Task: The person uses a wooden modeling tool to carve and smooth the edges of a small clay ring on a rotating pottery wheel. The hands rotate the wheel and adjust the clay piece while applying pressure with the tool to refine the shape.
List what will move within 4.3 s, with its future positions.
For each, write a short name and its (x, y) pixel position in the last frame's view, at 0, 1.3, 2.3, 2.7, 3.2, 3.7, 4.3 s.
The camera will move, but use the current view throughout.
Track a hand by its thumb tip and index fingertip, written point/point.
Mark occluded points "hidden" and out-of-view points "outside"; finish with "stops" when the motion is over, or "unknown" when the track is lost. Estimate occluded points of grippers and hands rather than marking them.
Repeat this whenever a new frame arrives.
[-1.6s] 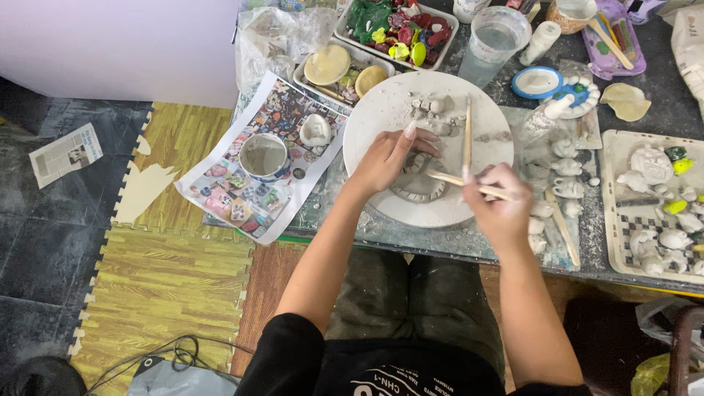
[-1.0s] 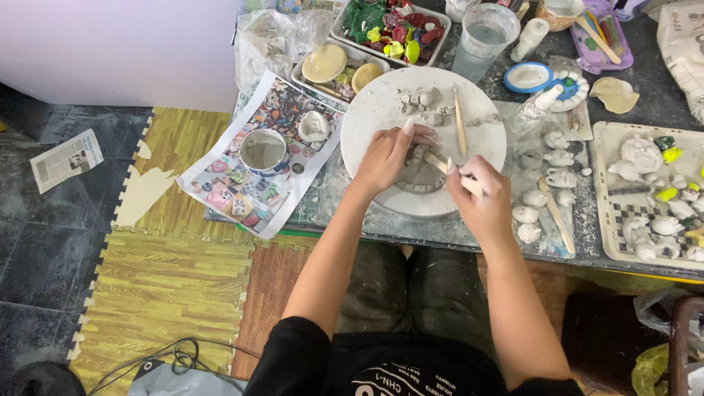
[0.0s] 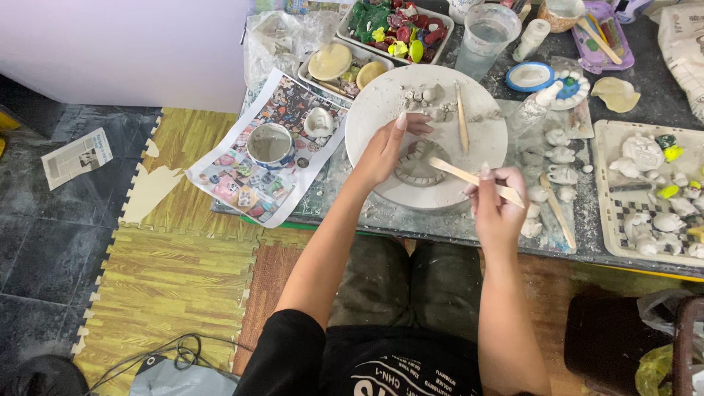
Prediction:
flat wooden modeling tool: (476, 181) (456, 173) (542, 183) (515, 187) (493, 182) (513, 179) (426, 163)
heart-shaped clay ring: (421, 163) (421, 163) (429, 167) (396, 158) (395, 157) stops
left hand: (400, 116)/(427, 123) (409, 120)/(428, 125) (409, 127)/(424, 124) (357, 157)/(361, 139) (348, 159)/(352, 141) (350, 162)/(359, 145) (347, 170)/(357, 145)
right hand: (483, 171)/(483, 179) (451, 169)/(462, 172) (544, 173)/(547, 181) (521, 179)/(523, 186) (485, 182)/(492, 177) (527, 176)/(511, 169) (420, 161)/(422, 162)

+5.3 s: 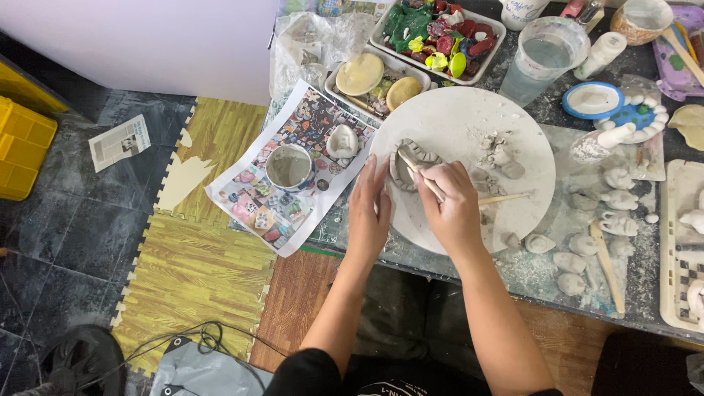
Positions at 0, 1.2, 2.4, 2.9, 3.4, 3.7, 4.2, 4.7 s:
flat wooden modeling tool: (425, 178) (432, 193) (451, 209) (456, 212) (500, 225) (489, 237) (502, 228) (540, 236)
heart-shaped clay ring: (417, 167) (418, 170) (428, 194) (433, 193) (449, 200) (458, 199) stops
left hand: (383, 192)/(372, 156) (388, 200)/(385, 167) (395, 185)/(393, 160) (401, 186)/(398, 160) (409, 194)/(415, 170) (422, 197)/(425, 173) (450, 183)/(459, 152) (445, 175)/(461, 145)
right hand: (417, 177)/(423, 177) (429, 206)/(435, 198) (447, 215)/(453, 210) (454, 219)/(457, 211) (498, 228)/(504, 225) (487, 244)/(496, 244) (503, 234)/(511, 231) (538, 248)/(546, 236)

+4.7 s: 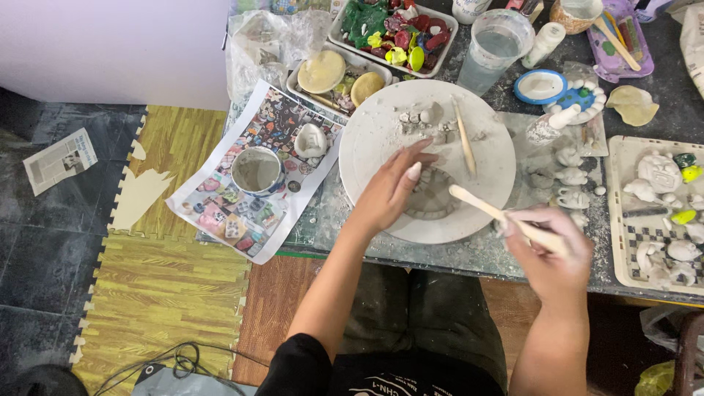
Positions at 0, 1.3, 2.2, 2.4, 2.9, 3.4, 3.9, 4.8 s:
flat wooden modeling tool: (508, 220) (533, 219) (476, 207) (468, 206) (454, 203) (416, 187) (412, 186) (498, 188)
heart-shaped clay ring: (431, 194) (405, 188) (404, 187) (407, 187) (401, 186) stops
left hand: (417, 168)/(430, 139) (371, 181)/(369, 160) (364, 201)/(361, 166) (368, 204)/(369, 167) (365, 199)/(362, 166) (367, 197)/(366, 168) (365, 200)/(364, 170) (360, 197)/(360, 165)
right hand: (508, 231)/(513, 220) (521, 206)/(505, 208) (468, 202)/(473, 193) (460, 202)/(464, 195) (445, 202)/(446, 190) (412, 192)/(406, 178) (407, 192)/(402, 179) (496, 187)/(495, 182)

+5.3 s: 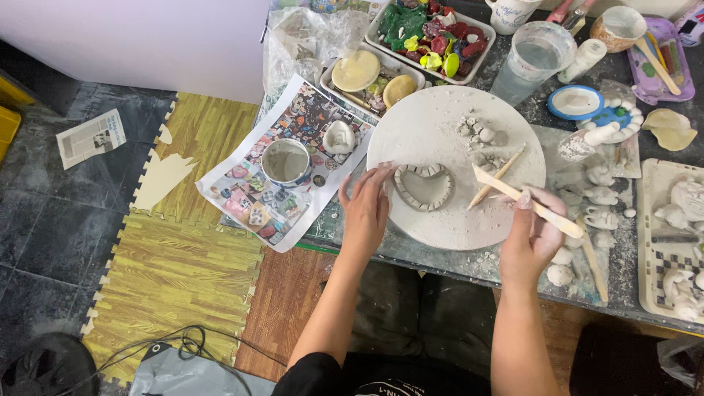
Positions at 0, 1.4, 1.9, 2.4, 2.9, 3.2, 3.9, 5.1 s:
flat wooden modeling tool: (527, 201) (502, 208) (522, 211) (526, 212) (526, 215) (497, 198) (463, 187) (455, 197)
heart-shaped clay ring: (424, 186) (428, 189) (430, 191) (415, 180) (411, 155) (413, 150) stops
left hand: (383, 196)/(391, 170) (417, 194)/(423, 162) (423, 217)/(424, 174) (399, 176)/(398, 143) (376, 181)/(373, 152) (373, 176)/(374, 145) (407, 192)/(411, 158) (409, 197)/(411, 163)
right hand: (522, 200)/(527, 192) (501, 212)/(512, 204) (522, 214)/(531, 208) (524, 217)/(536, 206) (526, 219)/(537, 208) (498, 203)/(499, 192) (463, 190)/(464, 180) (455, 202)/(455, 192)

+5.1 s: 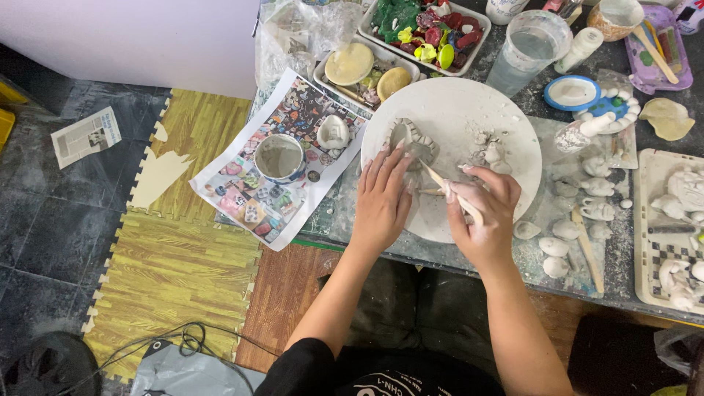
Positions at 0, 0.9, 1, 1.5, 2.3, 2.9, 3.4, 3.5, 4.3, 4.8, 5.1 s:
flat wooden modeling tool: (451, 190) (449, 200) (451, 200) (453, 201) (480, 197) (449, 209) (471, 212) (481, 210) (453, 223) (488, 216) (503, 232)
heart-shaped clay ring: (410, 146) (410, 154) (412, 157) (412, 157) (412, 157) (412, 157) (412, 157) (412, 157) (414, 170) stops
left hand: (406, 191)/(407, 157) (407, 210)/(393, 171) (407, 211)/(393, 171) (409, 210)/(394, 171) (406, 209)/(392, 173) (405, 215)/(396, 177) (406, 219)/(395, 181) (398, 212)/(384, 171) (410, 213)/(401, 177) (412, 217)/(399, 180) (418, 216)/(367, 178)
right hand: (451, 196)/(451, 185) (447, 202)/(449, 197) (451, 202)/(453, 197) (452, 203)/(452, 196) (479, 205)/(482, 194) (445, 207)/(448, 203) (464, 208)/(466, 204) (479, 210)/(480, 202) (448, 219)/(453, 216) (481, 207)/(481, 200) (493, 226)/(499, 219)

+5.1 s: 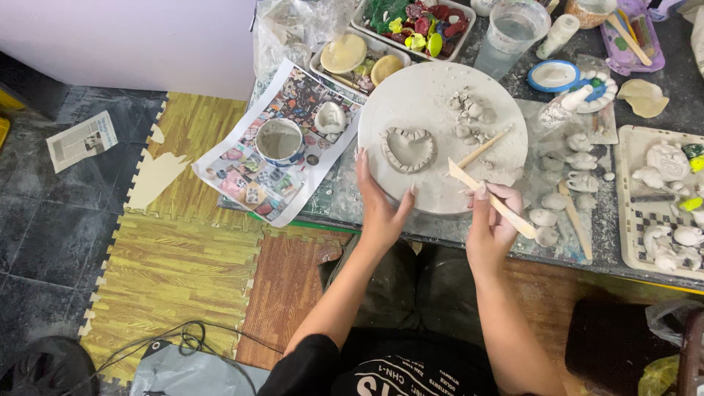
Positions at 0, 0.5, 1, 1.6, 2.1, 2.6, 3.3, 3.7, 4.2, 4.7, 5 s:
flat wooden modeling tool: (491, 198) (488, 211) (479, 214) (478, 215) (474, 215) (475, 205) (479, 214) (476, 211) (490, 221) (489, 219) (495, 215)
heart-shaped clay ring: (408, 150) (420, 157) (425, 160) (439, 161) (441, 162) (441, 162) (448, 162) (454, 159) (460, 164) (473, 155) (473, 154)
left hand: (411, 189)/(362, 154) (402, 186)/(376, 157) (420, 199)/(390, 166) (426, 207)/(391, 175) (431, 209)/(396, 177) (433, 207)/(400, 175) (434, 215)/(413, 186) (439, 221)/(421, 192) (421, 203)/(407, 170) (445, 224)/(437, 192) (450, 228)/(440, 194)
right hand: (480, 193)/(486, 187) (474, 205)/(481, 201) (469, 206)/(479, 205) (469, 206)/(478, 206) (465, 206)/(472, 205) (467, 202)/(473, 202) (469, 203)/(477, 203) (469, 200)/(474, 201) (480, 207)/(488, 208) (480, 205)/(486, 206) (487, 201)/(493, 203)

